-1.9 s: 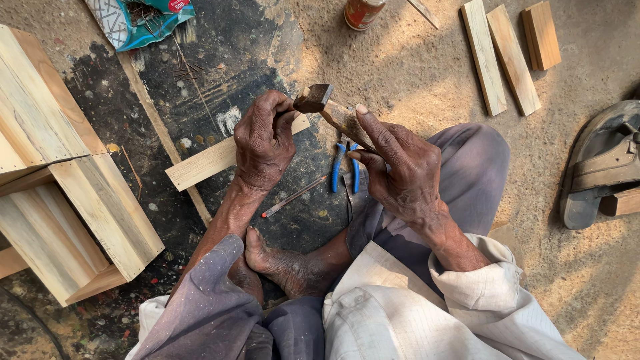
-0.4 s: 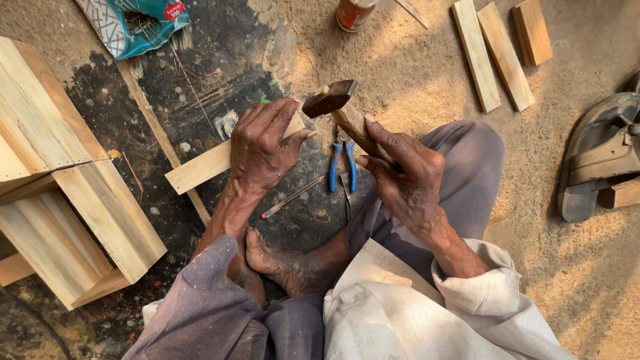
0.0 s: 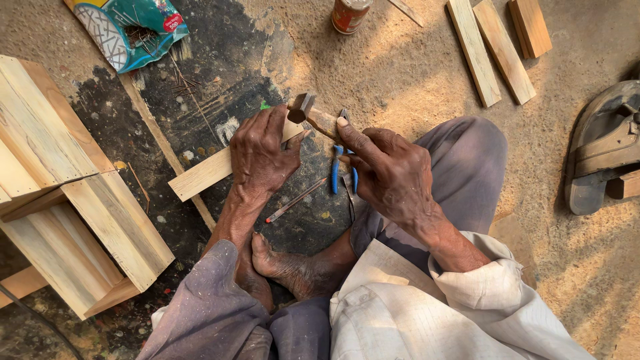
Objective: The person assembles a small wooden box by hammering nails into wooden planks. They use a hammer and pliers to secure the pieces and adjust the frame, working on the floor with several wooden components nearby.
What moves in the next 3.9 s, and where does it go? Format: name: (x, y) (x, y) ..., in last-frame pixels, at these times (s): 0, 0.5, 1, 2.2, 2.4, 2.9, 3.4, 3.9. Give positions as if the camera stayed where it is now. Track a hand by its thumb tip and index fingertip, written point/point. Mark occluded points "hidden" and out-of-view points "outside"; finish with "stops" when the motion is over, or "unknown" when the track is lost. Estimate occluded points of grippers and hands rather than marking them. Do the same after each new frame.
wooden-handled hammer: (322, 120) (336, 132) (331, 129) (324, 130) (332, 126) (359, 109) (372, 105) (356, 110)
small wooden box frame: (230, 163) (226, 165) (226, 163) (228, 161) (229, 158) (230, 156) (232, 152) (235, 139)
left hand: (301, 132)/(285, 106) (293, 130)/(279, 116) (290, 130)/(280, 120) (296, 127)/(285, 109) (295, 128)/(284, 105) (301, 130)/(286, 105) (299, 133)/(280, 94) (266, 103)/(248, 81)
right hand: (349, 159)/(341, 126) (349, 161)/(341, 129) (340, 158)/(334, 132) (347, 153)/(339, 125) (344, 151)/(339, 127) (365, 141)/(373, 109) (390, 143)/(375, 103) (352, 154)/(349, 124)

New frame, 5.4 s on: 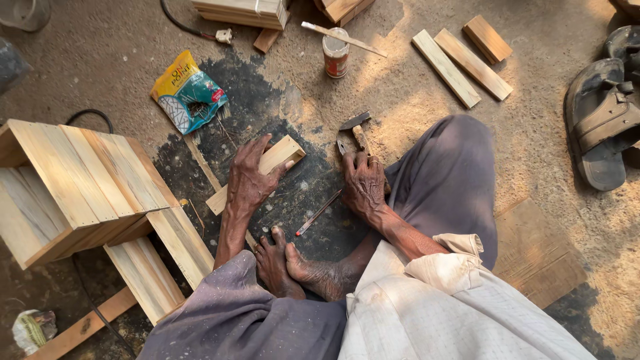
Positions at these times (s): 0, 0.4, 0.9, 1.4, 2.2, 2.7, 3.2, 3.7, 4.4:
blue-handled pliers: (345, 158) (340, 163) (317, 164) (303, 159) (300, 156) (302, 154) stops
small wooden box frame: (257, 175) (258, 169) (258, 162) (251, 177) stops
left hand: (288, 166)/(269, 137) (245, 170)/(239, 156) (233, 163)/(236, 155) (304, 167)/(310, 170) (302, 160)/(316, 162) (313, 173)/(305, 180) (313, 168)/(277, 134) (297, 160)/(278, 131) (287, 162)/(278, 136)
right hand: (351, 179)/(349, 157) (339, 168)/(331, 154) (319, 169)/(308, 155) (312, 166)/(309, 148) (323, 180)/(310, 186) (321, 174)/(312, 181) (310, 174)/(313, 179) (310, 171)/(312, 176) (308, 169)/(311, 175)

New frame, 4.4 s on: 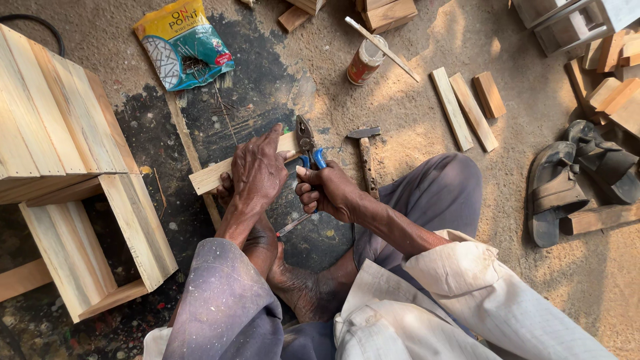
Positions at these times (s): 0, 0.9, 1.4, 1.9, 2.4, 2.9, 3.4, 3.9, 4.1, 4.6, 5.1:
wooden-handled hammer: (366, 154) (366, 154) (366, 154) (366, 154) (366, 154) (366, 154) (366, 154) (360, 147) (357, 143) (341, 154) (340, 147)
blue-handled pliers: (310, 150) (312, 157) (296, 154) (297, 147) (301, 145) (341, 178) (316, 176) (326, 179) stops
left hand: (278, 155)/(275, 125) (274, 186)/(263, 152) (315, 162)/(290, 187) (236, 171)/(233, 153) (239, 175)/(235, 161) (248, 169)/(238, 153) (280, 142)/(269, 116) (265, 160)/(259, 138) (268, 166)/(262, 144) (269, 168)/(266, 147) (288, 169)/(288, 147)
right hand: (302, 170)/(304, 177) (302, 174)/(297, 182) (277, 171)/(279, 182) (290, 174)/(284, 175) (307, 177)/(311, 177) (328, 193)/(339, 174) (309, 193)/(316, 165) (333, 175)/(344, 146) (326, 174)/(333, 142) (315, 164)/(302, 152) (320, 155)/(321, 143)

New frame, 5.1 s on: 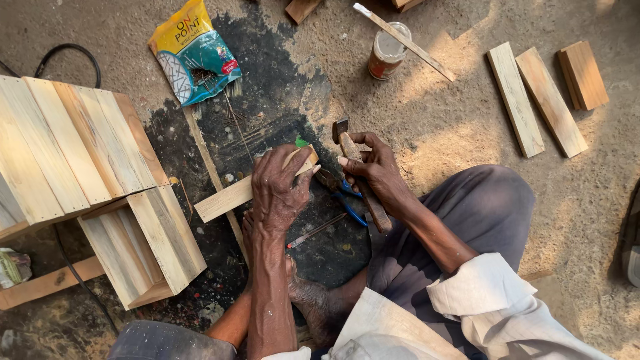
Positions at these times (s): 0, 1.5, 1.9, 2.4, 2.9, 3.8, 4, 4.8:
wooden-handled hammer: (353, 160) (355, 162) (360, 154) (381, 151) (390, 181) (377, 179) (361, 177) (317, 173)
left hand: (309, 172)/(307, 150) (220, 127)/(226, 115) (180, 94)/(203, 90) (286, 179)/(292, 170) (313, 146)/(316, 136) (308, 145)/(304, 136) (308, 144)/(300, 133) (306, 144)/(297, 130)
right hand: (342, 158)/(347, 141) (349, 154)/(354, 142) (350, 149)/(357, 134) (365, 172)/(388, 123) (382, 210)/(411, 156) (386, 203)/(409, 156) (378, 197)/(390, 160) (355, 185)/(343, 162)

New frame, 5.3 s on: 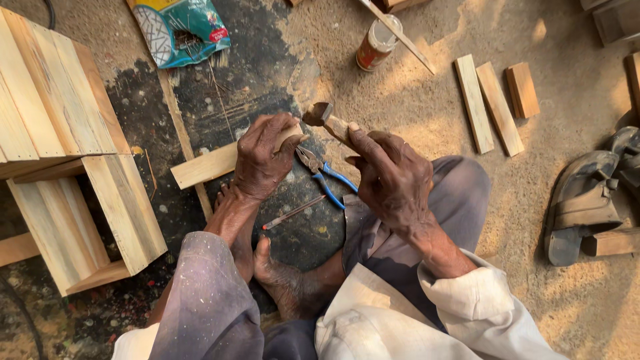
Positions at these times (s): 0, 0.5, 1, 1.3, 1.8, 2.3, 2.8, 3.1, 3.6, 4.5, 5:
wooden-handled hammer: (337, 127) (319, 129) (327, 124) (322, 129) (324, 123) (317, 127) (315, 126) (315, 128) (314, 129) (321, 125) (313, 127)
left hand: (301, 136)/(291, 117) (302, 141)/(299, 120) (300, 139)/(297, 119) (297, 138)/(300, 121) (301, 141)/(295, 115) (296, 142)/(283, 99) stops
right hand: (358, 156)/(351, 129) (344, 159)/(334, 133) (342, 157)/(333, 126) (342, 156)/(332, 131) (344, 153)/(332, 127) (344, 157)/(331, 131) (341, 155)/(330, 126) (340, 156)/(330, 128) (340, 157)/(329, 128) (343, 152)/(334, 129) (338, 154)/(327, 130)

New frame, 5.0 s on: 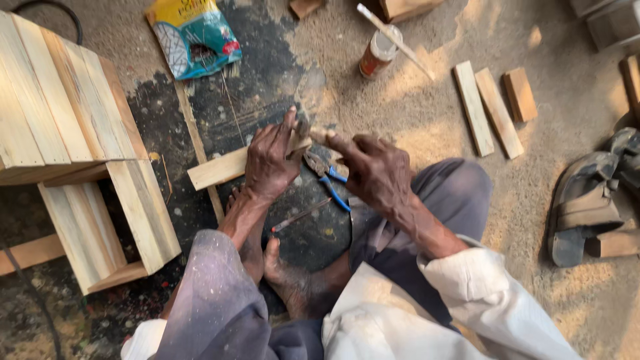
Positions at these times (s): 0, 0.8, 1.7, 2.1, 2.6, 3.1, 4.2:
wooden-handled hammer: (319, 134) (349, 132) (331, 140) (333, 139) (337, 141) (336, 139) (345, 118)
small wooden box frame: (245, 163) (250, 160) (214, 131) (245, 150) (242, 155) stops
left hand: (303, 146)/(290, 107) (283, 193)/(274, 172) (194, 120)/(200, 105) (242, 133)/(249, 124) (220, 105)/(220, 90) (218, 105)/(222, 96) (291, 119)/(283, 104)
right hand: (343, 159)/(332, 136) (348, 153)/(356, 123) (329, 157)/(337, 130) (332, 157)/(340, 130) (337, 160)/(346, 132) (335, 158)/(344, 131) (351, 144)/(362, 108)

